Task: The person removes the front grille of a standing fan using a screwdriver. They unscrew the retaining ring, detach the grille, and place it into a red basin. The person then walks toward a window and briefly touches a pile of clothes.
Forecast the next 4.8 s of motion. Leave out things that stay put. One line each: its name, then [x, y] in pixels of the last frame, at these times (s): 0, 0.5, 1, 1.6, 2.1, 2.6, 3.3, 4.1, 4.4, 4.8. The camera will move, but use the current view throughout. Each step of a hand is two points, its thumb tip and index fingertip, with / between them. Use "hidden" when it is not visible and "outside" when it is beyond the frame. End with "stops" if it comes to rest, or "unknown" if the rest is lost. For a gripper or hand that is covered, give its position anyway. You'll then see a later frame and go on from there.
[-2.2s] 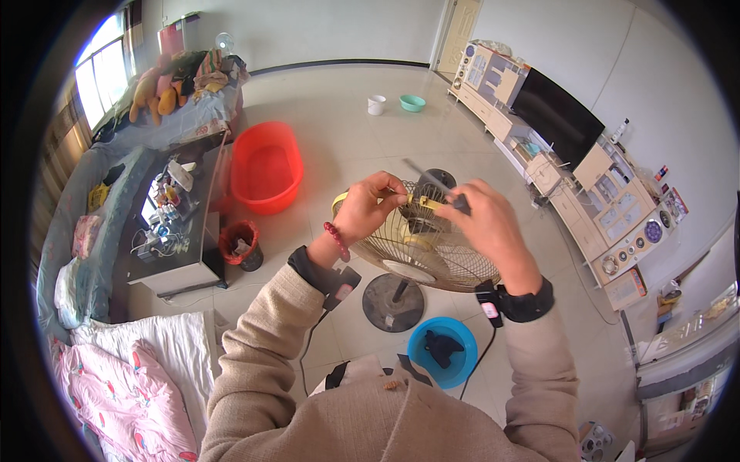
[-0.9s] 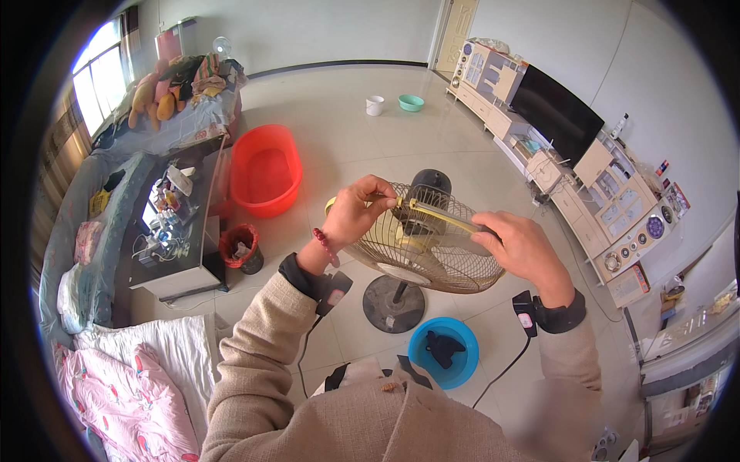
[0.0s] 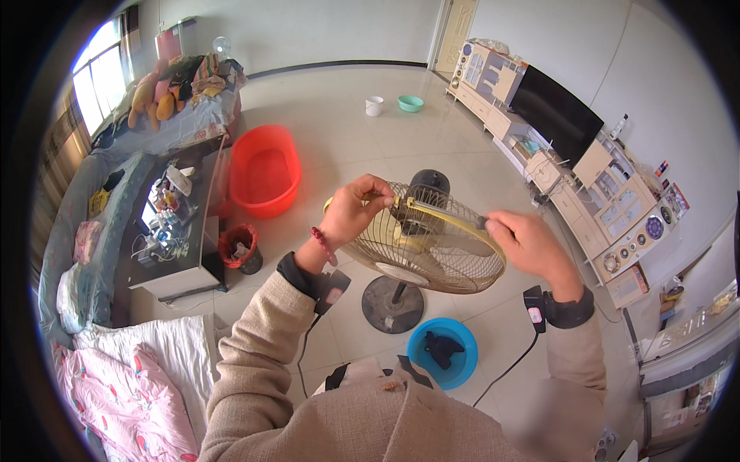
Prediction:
black-handled screwdriver: [465, 217] [466, 221] [470, 217] [465, 219] [466, 215] [467, 218] [468, 218] [491, 234] stops

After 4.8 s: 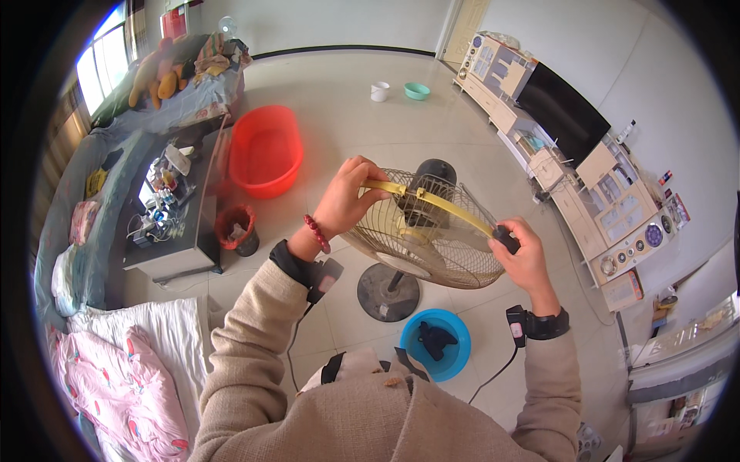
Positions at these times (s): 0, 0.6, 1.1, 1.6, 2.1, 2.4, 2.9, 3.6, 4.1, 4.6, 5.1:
black-handled screwdriver: [495, 229] [500, 232] [506, 228] [524, 257] [528, 264] [528, 273] [511, 285] [490, 285] [507, 285] [525, 284] [543, 284]
yellow retaining ring: [423, 194] [421, 193] [423, 194] [419, 194] [423, 197] [424, 196] [426, 215] [422, 248] [417, 254] [403, 261] [414, 221]
left hand: [384, 194]/[381, 180] [346, 189]/[348, 178] [331, 195]/[335, 184] [322, 207]/[325, 192] [323, 206]/[325, 195] [323, 219]/[327, 205] [340, 240]/[340, 233] [343, 259]/[342, 251] [347, 261]/[347, 251] [342, 263]/[343, 250] [305, 194]/[303, 183]
right hand: [491, 241]/[498, 228] [496, 246]/[503, 235] [504, 243]/[509, 231] [506, 271]/[515, 262] [508, 270]/[517, 266] [511, 276]/[517, 265] [499, 280]/[503, 271] [475, 284]/[479, 282] [465, 285]/[467, 283] [458, 292]/[463, 286] [544, 282]/[541, 272]

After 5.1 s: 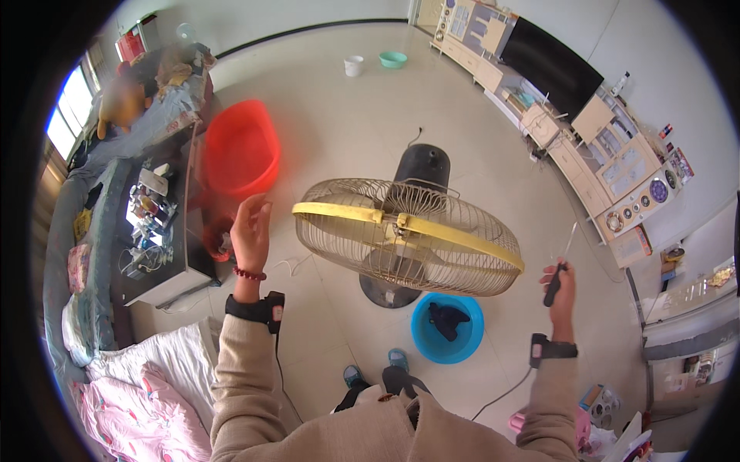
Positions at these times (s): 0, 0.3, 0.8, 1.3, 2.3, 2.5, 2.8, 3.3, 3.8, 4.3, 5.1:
black-handled screwdriver: [558, 271] [533, 266] [491, 254] [483, 245] [479, 230] [481, 229] [480, 234] [482, 236] [484, 236] [486, 235] [478, 238]
yellow retaining ring: [405, 221] [409, 206] [415, 201] [411, 203] [409, 197] stops
left hand: [274, 212]/[269, 199] [372, 231]/[371, 192] [390, 222]/[398, 203] [387, 220]/[394, 205] [366, 213]/[366, 206] stops
right hand: [559, 270]/[555, 257] [537, 282]/[535, 250] [505, 276]/[504, 245] [508, 265]/[504, 239] [515, 252]/[520, 229] [515, 252]/[522, 227] [509, 260]/[513, 236] [512, 262]/[519, 232] [519, 259]/[523, 233] [522, 254]/[528, 232] [512, 267]/[519, 240]

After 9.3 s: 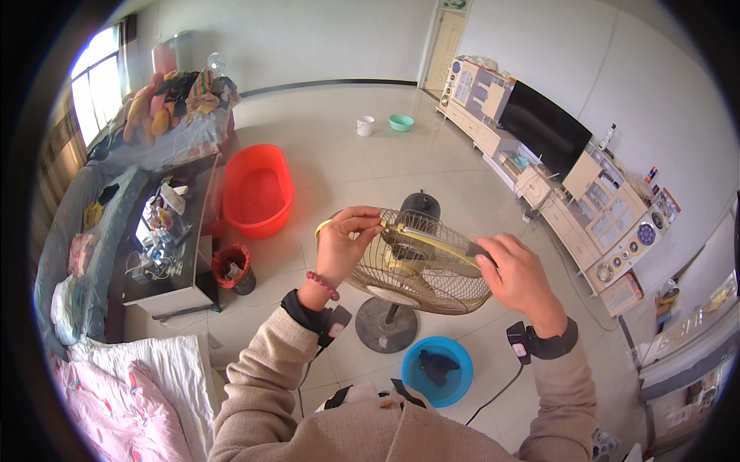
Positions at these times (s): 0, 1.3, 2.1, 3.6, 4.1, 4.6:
black-handled screwdriver: [453, 245] [453, 243] [429, 227] [386, 226] [538, 238] [466, 306]
yellow retaining ring: [408, 232] [406, 232] [413, 233] [390, 231] [424, 287] [368, 303]
left hand: [378, 229]/[377, 222] [382, 227]/[379, 224] [386, 228]/[382, 226] [387, 220]/[378, 216] [386, 215]/[376, 215] [390, 208]/[382, 200]
right hand: [479, 264]/[479, 243] [480, 263]/[479, 242] [439, 248]/[445, 232] [418, 238]/[412, 218] [532, 244]/[537, 235] [451, 304]/[455, 301]

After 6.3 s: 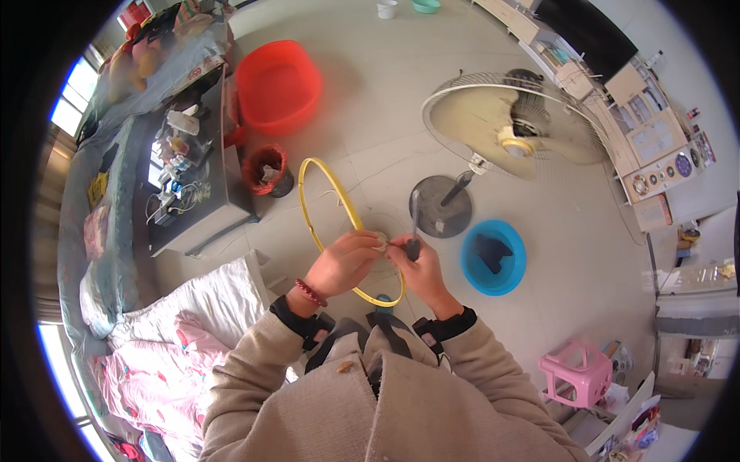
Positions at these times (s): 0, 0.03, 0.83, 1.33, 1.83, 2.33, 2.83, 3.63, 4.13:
black-handled screwdriver: [414, 231] [414, 224] [304, 97] [292, 58] [323, 54] [331, 44] [340, 50] [346, 68] [344, 100]
yellow retaining ring: [350, 232] [349, 228] [272, 111] [269, 73] [293, 63] [302, 50] [317, 60] [324, 76] [322, 100]
large red oval basin: [279, 87] [279, 87] [279, 87] [279, 87] [279, 87] [279, 87] [279, 87] [289, 96] [294, 106]
left hand: [371, 260]/[376, 253] [370, 257]/[376, 250] [278, 142]/[284, 132] [232, 174]/[233, 164] [243, 170]/[245, 168] [264, 147]/[264, 149] [289, 137]/[290, 145] [306, 140]/[302, 144] [319, 163]/[319, 167]
right hand: [389, 250]/[391, 247] [389, 243]/[390, 242] [289, 108]/[292, 109] [280, 66]/[284, 66] [311, 58]/[315, 58] [321, 49]/[324, 49] [334, 55]/[339, 53] [341, 71]/[345, 70] [338, 101]/[342, 101]

